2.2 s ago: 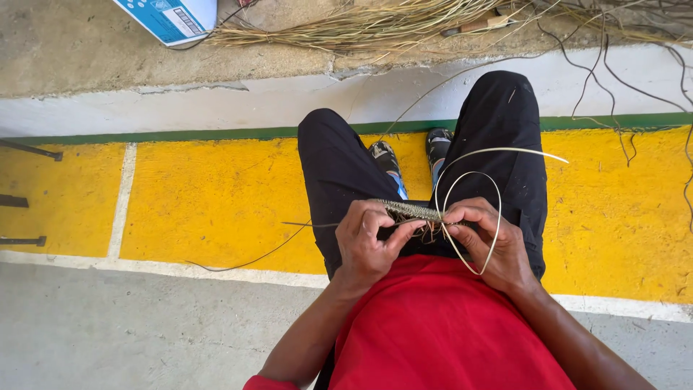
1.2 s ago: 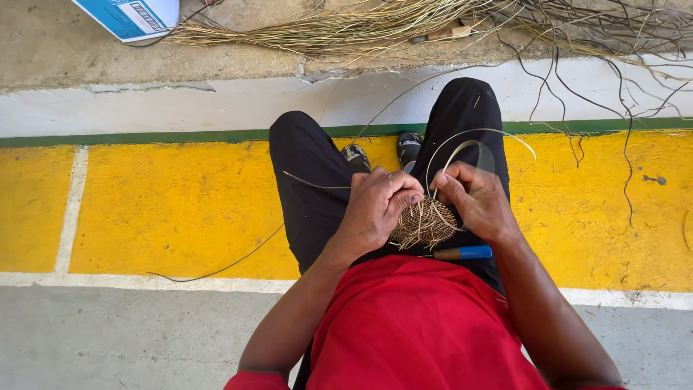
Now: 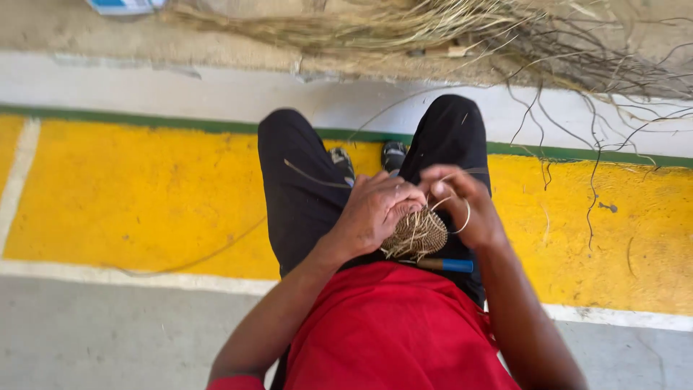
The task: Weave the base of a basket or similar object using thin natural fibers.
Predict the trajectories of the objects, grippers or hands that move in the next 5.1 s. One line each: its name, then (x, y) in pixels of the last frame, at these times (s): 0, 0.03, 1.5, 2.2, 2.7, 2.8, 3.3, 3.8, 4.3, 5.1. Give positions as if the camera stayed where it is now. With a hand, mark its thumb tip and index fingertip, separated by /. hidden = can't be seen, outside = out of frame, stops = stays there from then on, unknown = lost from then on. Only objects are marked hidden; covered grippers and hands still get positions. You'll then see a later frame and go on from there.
small round woven basket base: (414, 231) (415, 231) (411, 234) (413, 230) (410, 232) (409, 233) (423, 240) (420, 237) (425, 243) (430, 240)
long pale weaving fiber strand: (466, 206) (469, 209) (433, 202) (418, 168) (426, 111) (479, 97) (455, 324) (462, 180) (442, 169) (446, 176)
left hand: (417, 206)/(419, 203) (420, 209)/(421, 204) (429, 202)/(430, 199) (413, 199)/(415, 196) (413, 203)/(410, 198) (413, 203)/(410, 200) (418, 216)/(415, 214) (419, 213)/(419, 211) (428, 221)/(426, 220) (431, 218)/(429, 216)
right hand: (438, 185)/(431, 178) (438, 190)/(433, 185) (437, 213)/(427, 207) (445, 213)/(451, 209) (430, 216)/(438, 212) (424, 215)/(431, 211) (426, 218)/(416, 218) (433, 153)/(420, 153) (465, 90)/(464, 96) (480, 55)/(473, 60)

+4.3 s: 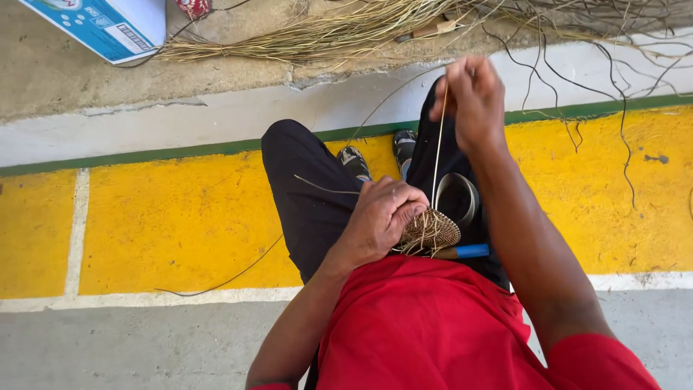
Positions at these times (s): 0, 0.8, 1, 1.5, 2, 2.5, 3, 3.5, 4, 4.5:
small round woven basket base: (426, 231) (431, 227) (432, 227) (418, 218) (420, 214) (420, 217) (417, 220) (426, 229) (427, 222) (428, 234)
long pale weaving fiber strand: (440, 152) (438, 159) (444, 133) (439, 182) (519, 229) (403, 94) (454, 94) (450, 297) (448, 166) (436, 135)
left hand: (425, 208)/(424, 207) (428, 204)/(427, 202) (428, 202)/(426, 199) (419, 191)/(425, 180) (411, 172)/(416, 173) (409, 186)/(412, 181) (411, 187)/(410, 178) (416, 206)/(411, 202) (420, 200)/(419, 197) (427, 213)/(425, 213)
right hand: (450, 66)/(451, 72) (452, 29)/(446, 35) (457, 26)/(445, 32) (454, 205)/(445, 187) (634, 285)/(621, 283) (438, 202)/(444, 195) (429, 201)/(434, 195) (427, 200)/(418, 200) (451, 106)/(440, 115) (460, 36)/(456, 46)

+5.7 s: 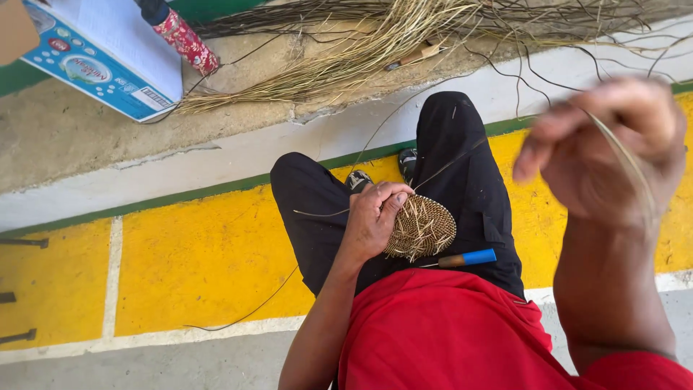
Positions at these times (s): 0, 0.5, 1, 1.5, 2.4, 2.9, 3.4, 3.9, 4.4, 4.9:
small round woven basket base: (419, 226) (412, 234) (421, 238) (421, 236) (421, 245) (422, 241) (420, 240) (424, 243) (417, 234) (411, 237)
long pale weaving fiber strand: (476, 146) (451, 247) (424, 128) (418, 111) (464, 341) (465, 270) (417, 171) (495, 184) (455, 178) (433, 230)
left hand: (405, 192)/(410, 190) (410, 202)/(412, 194) (405, 204)/(418, 205) (406, 211)/(416, 202) (403, 236)/(433, 218) (412, 227)/(428, 220) (411, 225)/(427, 217) (417, 227)/(431, 223) (407, 206)/(415, 202) (404, 206)/(413, 207)
right hand: (567, 119)/(548, 115) (423, 217)/(413, 220) (471, 225)/(466, 215) (434, 215)/(434, 208) (430, 222)/(423, 217) (429, 216)/(420, 209) (426, 115)/(416, 117) (419, 118)/(410, 130) (565, 81)/(555, 79) (430, 221)/(420, 223)

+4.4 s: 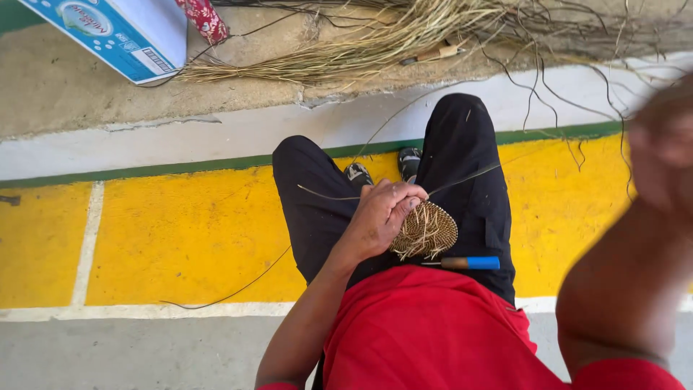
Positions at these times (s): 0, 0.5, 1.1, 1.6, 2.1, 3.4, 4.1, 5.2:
small round woven basket base: (422, 229) (418, 231) (419, 231) (417, 235) (433, 249) (402, 250) (423, 237) (426, 239)
long pale weaving fiber strand: (476, 174) (439, 226) (430, 120) (465, 146) (500, 321) (434, 183) (445, 146) (439, 180)
left hand: (417, 199)/(424, 197) (417, 198)/(422, 201) (408, 199)/(421, 202) (415, 204)/(427, 192) (418, 245)/(442, 223) (391, 262)/(382, 250) (409, 219)/(414, 214) (416, 223)/(440, 215)
right hand: (608, 89)/(598, 86) (437, 217)/(425, 218) (438, 223)/(440, 217) (428, 218)/(430, 211) (433, 236)/(425, 229) (428, 275)/(432, 257) (449, 220)/(440, 214) (449, 144)/(450, 147)

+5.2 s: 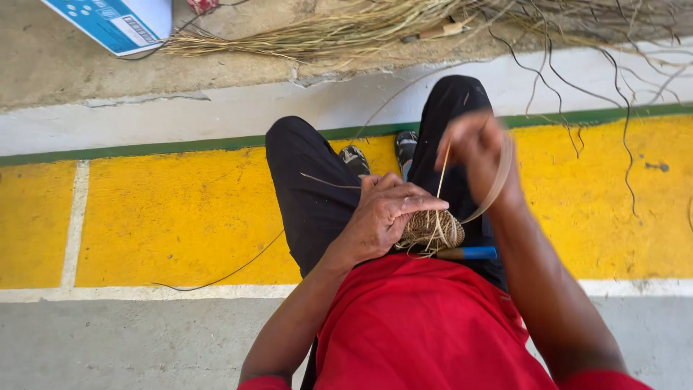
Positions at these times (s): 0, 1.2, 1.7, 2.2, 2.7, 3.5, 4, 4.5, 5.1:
long pale weaving fiber strand: (444, 168) hidden (520, 249) (461, 155) (451, 110) (454, 100) (464, 111) (541, 229) (450, 288)
left hand: (419, 212)/(445, 206) (422, 194)/(436, 192) (409, 198)/(430, 190) (417, 190)/(433, 186) (419, 191)/(433, 183) (431, 197)/(436, 187) (416, 194)/(434, 183) (414, 197)/(432, 186) (414, 209)/(429, 202)

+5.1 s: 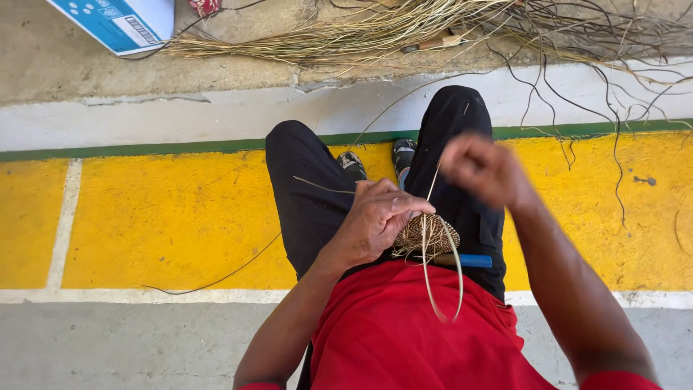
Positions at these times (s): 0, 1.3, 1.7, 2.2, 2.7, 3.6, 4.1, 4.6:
long pale weaving fiber strand: (449, 292) (500, 145) (456, 140) (439, 158) (425, 145) (456, 89) (465, 126) (436, 168)
left hand: (416, 214)/(431, 207) (428, 217)/(441, 214) (416, 201)/(418, 189) (417, 198)/(422, 194) (421, 196)/(423, 196) (417, 208)/(427, 188) (411, 204)/(424, 192) (416, 219)/(430, 211)
right hand: (453, 161)/(451, 159) (436, 112)/(427, 121) (516, 68)/(502, 78) (448, 211)/(439, 201) (441, 216)/(436, 221) (437, 206)/(441, 199) (433, 207)/(431, 197) (453, 139)/(452, 137)

